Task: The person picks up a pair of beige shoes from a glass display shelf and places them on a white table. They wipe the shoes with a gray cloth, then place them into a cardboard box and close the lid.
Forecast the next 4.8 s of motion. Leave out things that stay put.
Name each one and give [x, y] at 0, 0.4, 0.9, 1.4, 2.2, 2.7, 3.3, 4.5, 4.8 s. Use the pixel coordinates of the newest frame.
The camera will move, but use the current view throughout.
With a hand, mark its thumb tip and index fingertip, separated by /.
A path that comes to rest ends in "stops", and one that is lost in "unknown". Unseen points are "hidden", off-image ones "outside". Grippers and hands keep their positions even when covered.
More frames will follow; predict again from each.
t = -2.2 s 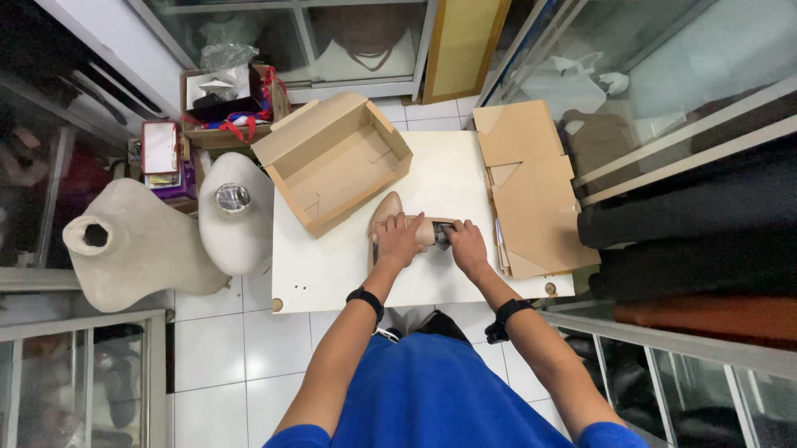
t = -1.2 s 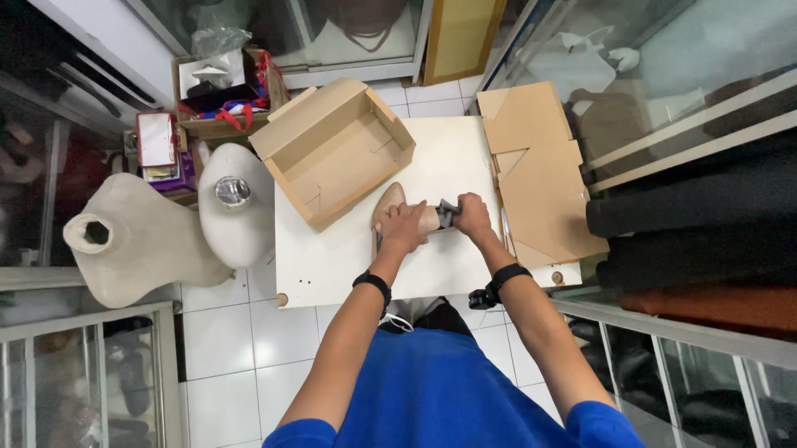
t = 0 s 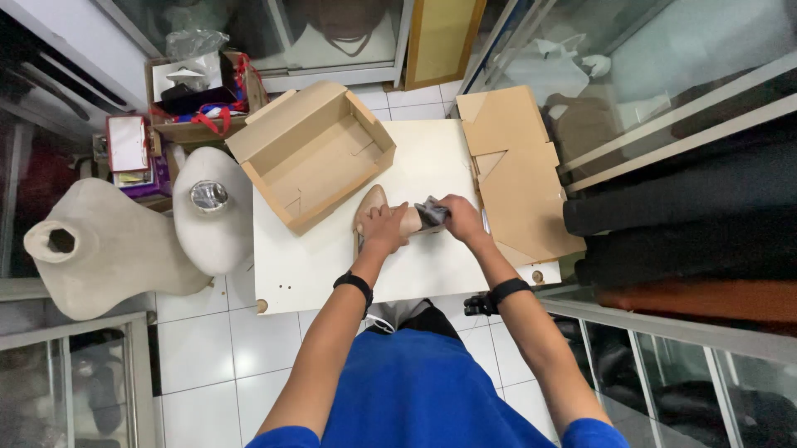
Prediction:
gray cloth: [432, 213] [427, 223] [429, 229] [434, 221] [439, 211] [434, 217] [424, 209] [422, 228] [443, 228]
right hand: [446, 215]/[438, 205] [438, 226]/[431, 223] [438, 235]/[427, 224] [440, 229]/[437, 213] [440, 221]/[449, 201] [452, 218]/[444, 211] [433, 212]/[432, 204] [435, 238]/[432, 233] [452, 238]/[445, 231]

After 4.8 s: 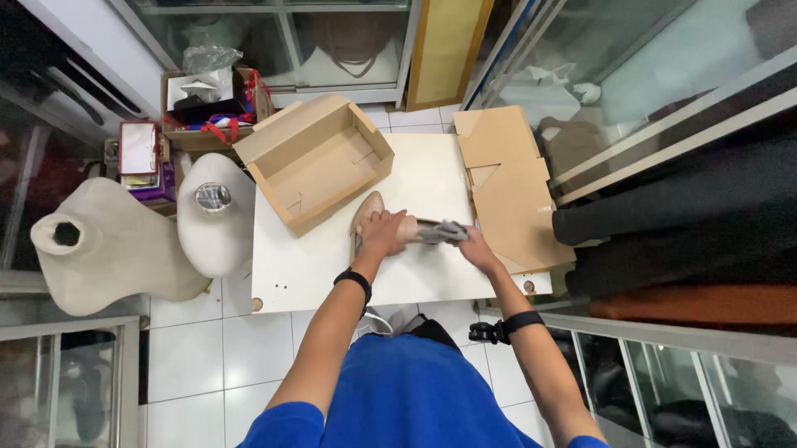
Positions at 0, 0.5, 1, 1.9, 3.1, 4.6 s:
beige shoe: [407, 229] [412, 223] [395, 205] [328, 164] [324, 179] [329, 187]
beige shoe: [364, 221] [364, 221] [364, 221] [364, 221] [364, 221] [397, 237]
gray cloth: [443, 233] [452, 242] [427, 223] [427, 223] [427, 223] [384, 218]
left hand: [403, 251]/[404, 211] [401, 255]/[396, 210] [376, 229]/[373, 207] [293, 204]/[289, 198] [297, 197]/[292, 180] [379, 254]/[370, 238]
right hand: [452, 242]/[445, 235] [447, 255]/[461, 229] [421, 190]/[419, 186] [338, 131]/[353, 119] [344, 175]/[338, 162] [384, 234]/[378, 217]

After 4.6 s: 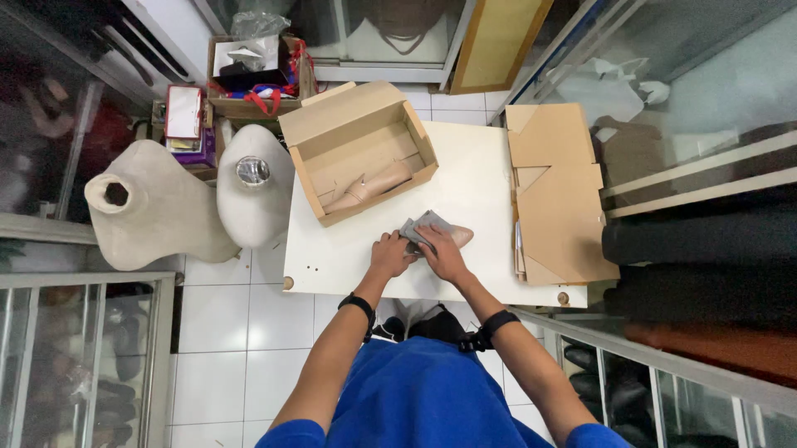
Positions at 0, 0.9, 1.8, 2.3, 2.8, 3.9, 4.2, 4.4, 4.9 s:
beige shoe: [431, 240] [435, 240] [427, 242] [431, 238] [428, 241] [433, 238] [430, 241] [427, 234] [428, 218]
gray cloth: [425, 229] [465, 234] [444, 229] [424, 235] [443, 241] [466, 246] [466, 228] [461, 229] [457, 217]
left hand: [415, 261]/[407, 243] [415, 261]/[412, 226] [415, 262]/[409, 226] [416, 261]/[406, 226] [416, 261]/[405, 223] [404, 274]/[413, 226] [416, 273]/[419, 236] [430, 260]/[422, 223] [448, 253]/[422, 209]
right hand: [423, 245]/[418, 226] [459, 255]/[467, 231] [438, 242]/[434, 223] [422, 250]/[414, 228] [438, 267]/[429, 239] [469, 272]/[460, 242] [470, 238]/[476, 218] [462, 239]/[462, 220] [460, 227]/[465, 210]

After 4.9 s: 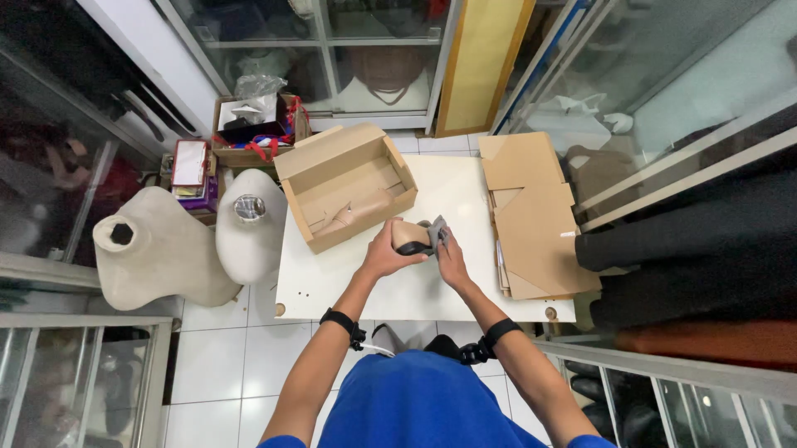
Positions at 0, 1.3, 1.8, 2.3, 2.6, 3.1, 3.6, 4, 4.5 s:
beige shoe: [412, 236] [438, 220] [472, 232] [444, 237] [452, 235] [445, 220] [451, 217] [459, 215] [486, 216]
gray cloth: [437, 231] [447, 211] [498, 233] [467, 240] [440, 242] [452, 230] [451, 215] [456, 214] [481, 207]
left hand: [425, 258]/[401, 220] [452, 244]/[444, 195] [475, 251]/[467, 203] [444, 254]/[434, 227] [422, 256]/[422, 230] [449, 232]/[440, 210] [455, 228]/[442, 208] [461, 221]/[454, 209] [489, 223]/[481, 201]
right hand: [441, 241]/[445, 226] [457, 222]/[455, 203] [490, 236]/[508, 215] [468, 249]/[470, 222] [450, 256]/[438, 227] [465, 231]/[464, 211] [471, 214]/[465, 204] [475, 212]/[465, 198] [497, 205]/[498, 194]

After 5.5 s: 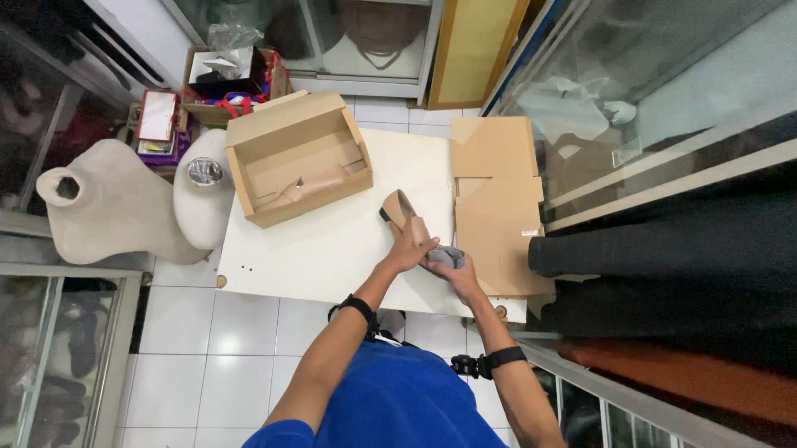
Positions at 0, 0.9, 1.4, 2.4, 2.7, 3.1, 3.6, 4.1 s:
beige shoe: [412, 230] [325, 203] [281, 180] [240, 129] [240, 132] [248, 140] [266, 155] [249, 155]
gray cloth: [446, 258] [412, 227] stops
left hand: [436, 241]/[410, 215] [323, 230]/[322, 189] [255, 211]/[252, 158] [235, 144]/[224, 98] [224, 143]/[204, 102] [227, 161]/[196, 117] [248, 172]/[242, 145] [218, 154]/[196, 129]
right hand: [432, 262]/[435, 253] [368, 215]/[384, 196] [317, 159]/[327, 157] [265, 130]/[272, 115] [271, 162]/[283, 121] [289, 145]/[292, 122] [300, 147]/[295, 131] [285, 152]/[283, 134]

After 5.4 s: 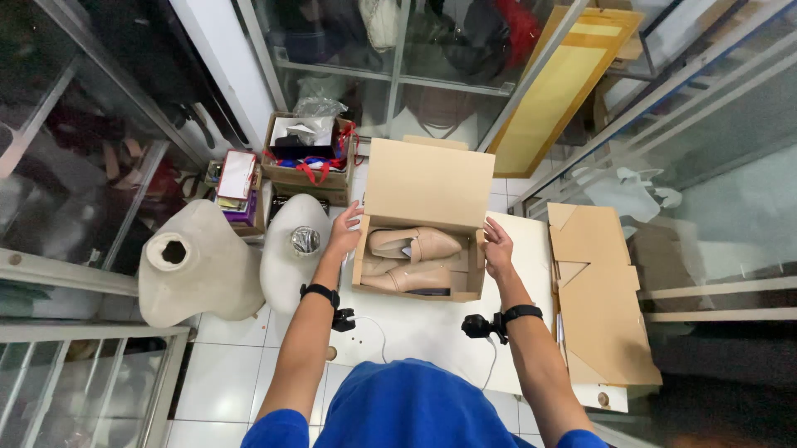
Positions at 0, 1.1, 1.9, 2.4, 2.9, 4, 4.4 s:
left hand: [360, 232]/[358, 201] [372, 254]/[360, 230] [382, 276]/[368, 240] [376, 290]/[370, 255] [381, 292]/[375, 261] [387, 295]/[379, 267] [386, 288]/[384, 285]
right hand: [482, 246]/[488, 217] [442, 291]/[451, 258] [440, 299]/[449, 269] [438, 295]/[447, 271] [442, 295]/[447, 273] [438, 302]/[442, 278] [440, 292]/[445, 282]

